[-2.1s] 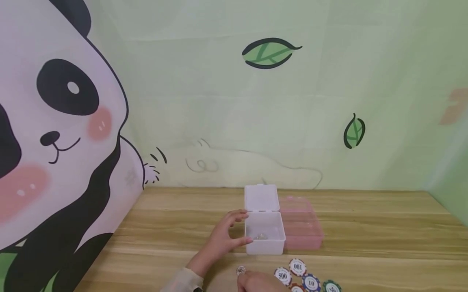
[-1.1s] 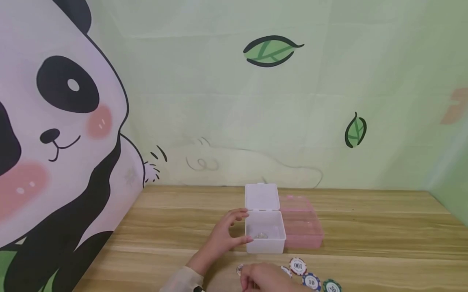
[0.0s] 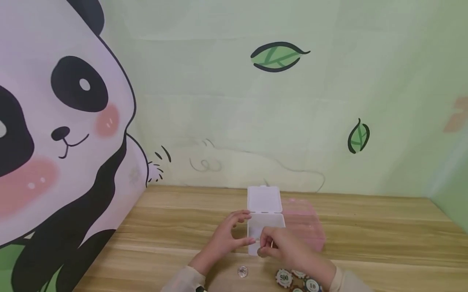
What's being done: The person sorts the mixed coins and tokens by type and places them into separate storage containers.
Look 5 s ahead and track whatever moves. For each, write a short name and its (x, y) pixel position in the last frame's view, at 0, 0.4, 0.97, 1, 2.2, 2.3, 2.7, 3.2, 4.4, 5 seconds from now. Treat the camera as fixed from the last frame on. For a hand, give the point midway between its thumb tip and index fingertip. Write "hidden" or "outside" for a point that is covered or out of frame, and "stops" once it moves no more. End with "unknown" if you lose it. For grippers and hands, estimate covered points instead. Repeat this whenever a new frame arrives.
silver coin: (261, 252) (263, 239) (261, 231) (261, 231) (261, 236) (261, 236) (264, 236) stops
right hand: (256, 242) (258, 230) (257, 223) (256, 223) (257, 226) (257, 225) (257, 225) (256, 221) (250, 236) (242, 254)

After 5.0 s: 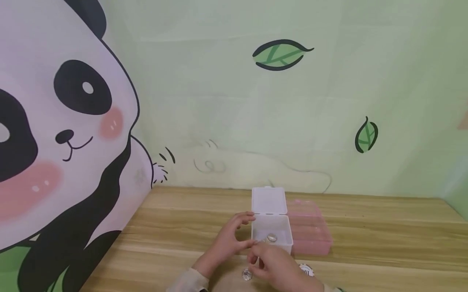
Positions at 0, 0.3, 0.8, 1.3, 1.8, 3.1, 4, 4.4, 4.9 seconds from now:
silver coin: (247, 274) (247, 274) (246, 274) (246, 274) (247, 275) (248, 275) (246, 277) (247, 276) (253, 263)
right hand: (245, 257) (244, 262) (243, 265) (243, 266) (245, 266) (245, 266) (241, 266) (243, 264) (249, 253)

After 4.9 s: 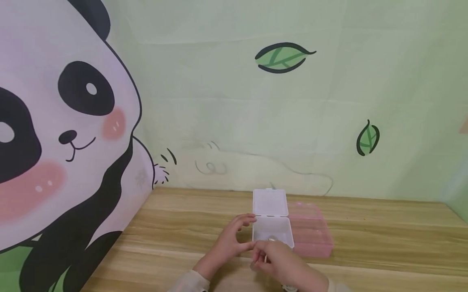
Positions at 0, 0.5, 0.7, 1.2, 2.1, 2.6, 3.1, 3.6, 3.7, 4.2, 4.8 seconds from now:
silver coin: (254, 265) (257, 255) (258, 252) (262, 240) stops
right hand: (250, 255) (253, 245) (254, 242) (258, 231) (259, 229) (260, 229) (262, 227) (262, 227) (263, 227) (263, 228) (275, 225)

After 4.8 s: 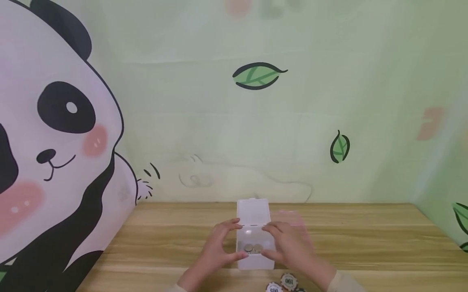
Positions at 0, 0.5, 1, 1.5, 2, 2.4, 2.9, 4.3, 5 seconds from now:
purple 500 poker chip: (274, 289) (274, 289) (274, 289) (274, 289) (273, 286) (273, 288) (273, 288) (275, 290) (279, 267)
left hand: (242, 233) (261, 249) (272, 264) (269, 266) (267, 270) (266, 274) (266, 275) (269, 278) (274, 258)
right hand: (258, 232) (271, 230) (287, 229) (293, 230) stops

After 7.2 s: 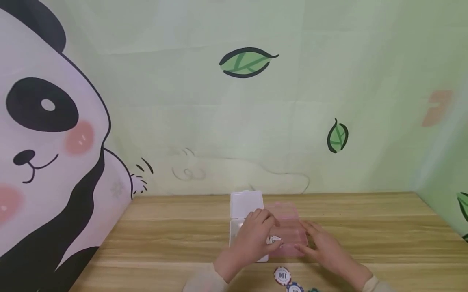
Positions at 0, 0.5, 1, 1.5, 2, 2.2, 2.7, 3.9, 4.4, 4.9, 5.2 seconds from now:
red 5 poker chip: hidden hidden hidden outside outside outside outside outside (281, 285) (285, 274) (285, 257)
left hand: (273, 226) (271, 247) (275, 275) (275, 282) (275, 284) (275, 285) (273, 283) (272, 281) (276, 276) (279, 264) (279, 248)

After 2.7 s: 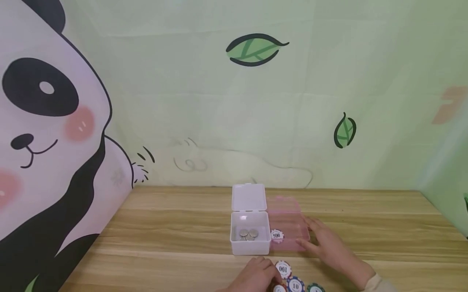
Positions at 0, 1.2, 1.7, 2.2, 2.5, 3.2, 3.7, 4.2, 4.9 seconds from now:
red 5 poker chip: (279, 289) (279, 286) (282, 279) (286, 268) (287, 251) (285, 229) (283, 225) (283, 224) (284, 232)
left hand: (274, 276) (272, 275) (277, 270) (281, 258) (281, 243) (279, 222) (277, 219) stops

